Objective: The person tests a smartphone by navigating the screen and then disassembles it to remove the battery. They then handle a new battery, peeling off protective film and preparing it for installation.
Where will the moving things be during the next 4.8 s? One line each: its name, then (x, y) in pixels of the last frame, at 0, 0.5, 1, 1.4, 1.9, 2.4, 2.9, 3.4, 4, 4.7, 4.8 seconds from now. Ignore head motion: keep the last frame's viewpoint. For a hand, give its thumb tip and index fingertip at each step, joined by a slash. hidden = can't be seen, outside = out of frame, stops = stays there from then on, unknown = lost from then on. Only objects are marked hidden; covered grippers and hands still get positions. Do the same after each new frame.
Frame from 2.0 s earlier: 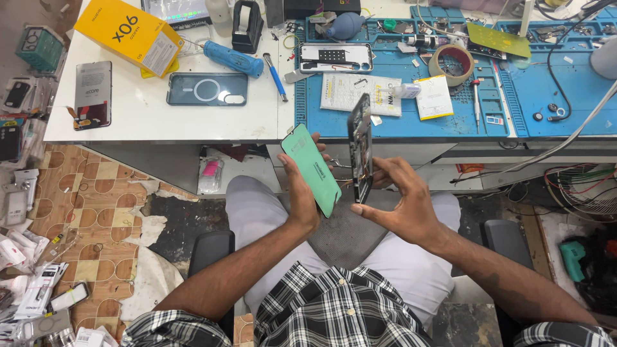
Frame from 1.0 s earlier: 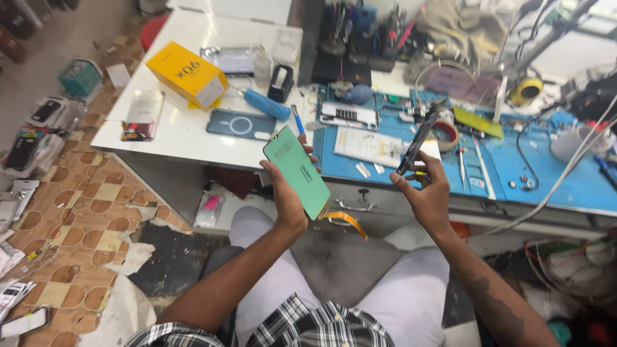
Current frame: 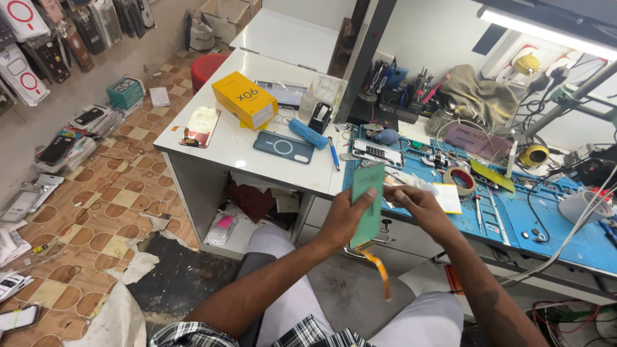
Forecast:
green-backed replacement screen with orange flex cable: (366, 204) (383, 227) (392, 281) (389, 236) (387, 239) (394, 240) (372, 256) (364, 305) outside outside outside
left hand: (374, 190)/(382, 192) (379, 205)/(378, 206) (384, 277)/(385, 271) (382, 243)/(380, 230) (380, 248)/(379, 232) (379, 241)/(376, 226) (379, 229)/(374, 220) (368, 247)/(368, 260) (369, 322)/(369, 317) (368, 333)/(370, 324) (369, 333)/(369, 322)
right hand: (390, 193)/(381, 190) (397, 236)/(395, 238) (404, 252)/(403, 263) (421, 214)/(405, 220) (400, 242)/(394, 219) (402, 253)/(401, 237) (384, 258)/(374, 244) (376, 298)/(361, 287) outside/(375, 339) (379, 337)/(385, 326) (377, 335)/(383, 324)

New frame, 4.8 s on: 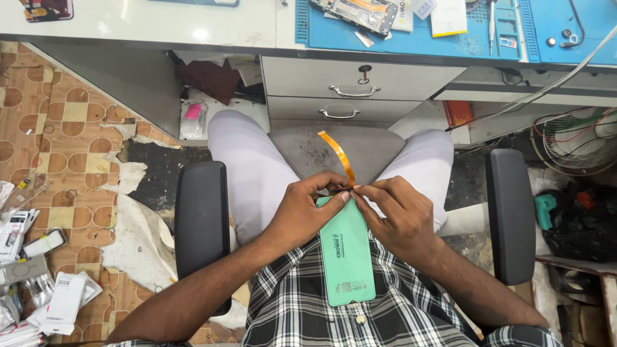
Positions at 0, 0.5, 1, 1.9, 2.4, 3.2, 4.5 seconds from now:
green-backed replacement screen with orange flex cable: (346, 249) (345, 248) (345, 250) (344, 248) (347, 246) (346, 222) (342, 203)
left hand: (347, 196)/(348, 184) (344, 198)/(347, 185) (343, 189)/(345, 186) (339, 186)/(344, 184) (353, 198)/(352, 190) (344, 192)/(349, 165) (343, 180)/(345, 163)
right hand: (355, 198)/(360, 187) (353, 198)/(359, 189) (349, 197)/(356, 188) (382, 207)/(385, 203) (403, 143)/(408, 135) (387, 145)/(387, 110) (353, 172)/(350, 154)

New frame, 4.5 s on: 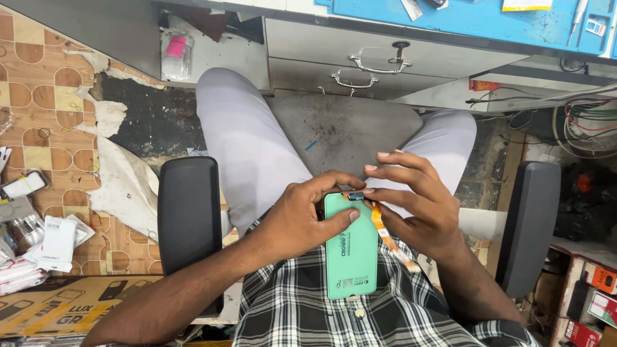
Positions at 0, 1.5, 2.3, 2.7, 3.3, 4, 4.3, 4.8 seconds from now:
green-backed replacement screen with orange flex cable: (351, 245) (356, 250) (356, 250) (355, 252) (352, 253) (346, 262) (344, 263) (351, 268)
left hand: (355, 217)/(358, 190) (363, 230)/(366, 205) (362, 230)/(365, 207) (361, 228)/(364, 207) (356, 208)/(356, 216) (353, 228)/(351, 228) (352, 229)/(350, 228) (357, 239)/(353, 236)
right hand: (368, 207)/(368, 192) (372, 228)/(368, 221) (372, 228)/(368, 219) (371, 227)/(367, 220) (370, 225)/(364, 218) (368, 243)/(360, 236) (363, 263)/(361, 239) (384, 246)/(380, 214)

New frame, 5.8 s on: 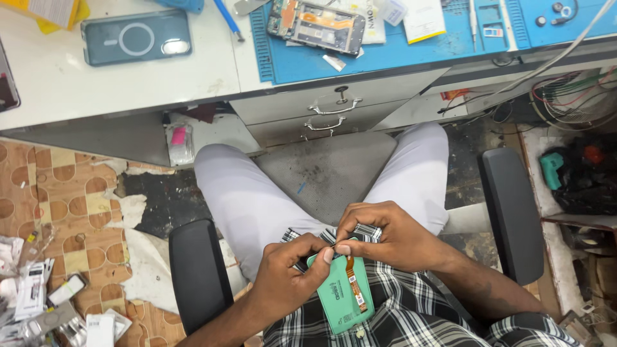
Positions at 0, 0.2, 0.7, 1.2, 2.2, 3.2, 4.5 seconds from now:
green-backed replacement screen with orange flex cable: (342, 288) (343, 289) (343, 288) (349, 285) (464, 84) (518, 48) (517, 34)
white phone battery with yellow edges: (423, 20) (423, 20) (423, 20) (423, 20) (423, 20) outside outside
roll of masking tape: hidden hidden outside outside outside outside (457, 11)
left hand: (330, 254)/(329, 255) (331, 255)/(329, 254) (331, 255)/(331, 255) (337, 256)/(337, 256) (460, 41)/outside outside (465, 24)/(481, 9)
right hand: (340, 254)/(341, 249) (341, 254)/(340, 249) (341, 253)/(341, 246) (352, 245)/(350, 240) (520, 70)/(504, 65) (547, 73)/(537, 68) (524, 71)/(526, 58)

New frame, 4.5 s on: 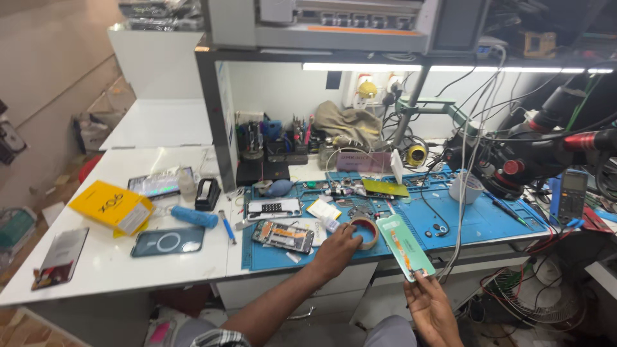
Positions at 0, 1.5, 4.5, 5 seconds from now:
green-backed replacement screen with orange flex cable: (405, 247) (344, 239) (359, 239) (359, 239)
roll of masking tape: (362, 233) (340, 236) stops
left hand: (359, 241)/(365, 234) (301, 343)/(298, 312) unknown
right hand: (419, 270)/(419, 262) (329, 245)/(335, 242) outside outside

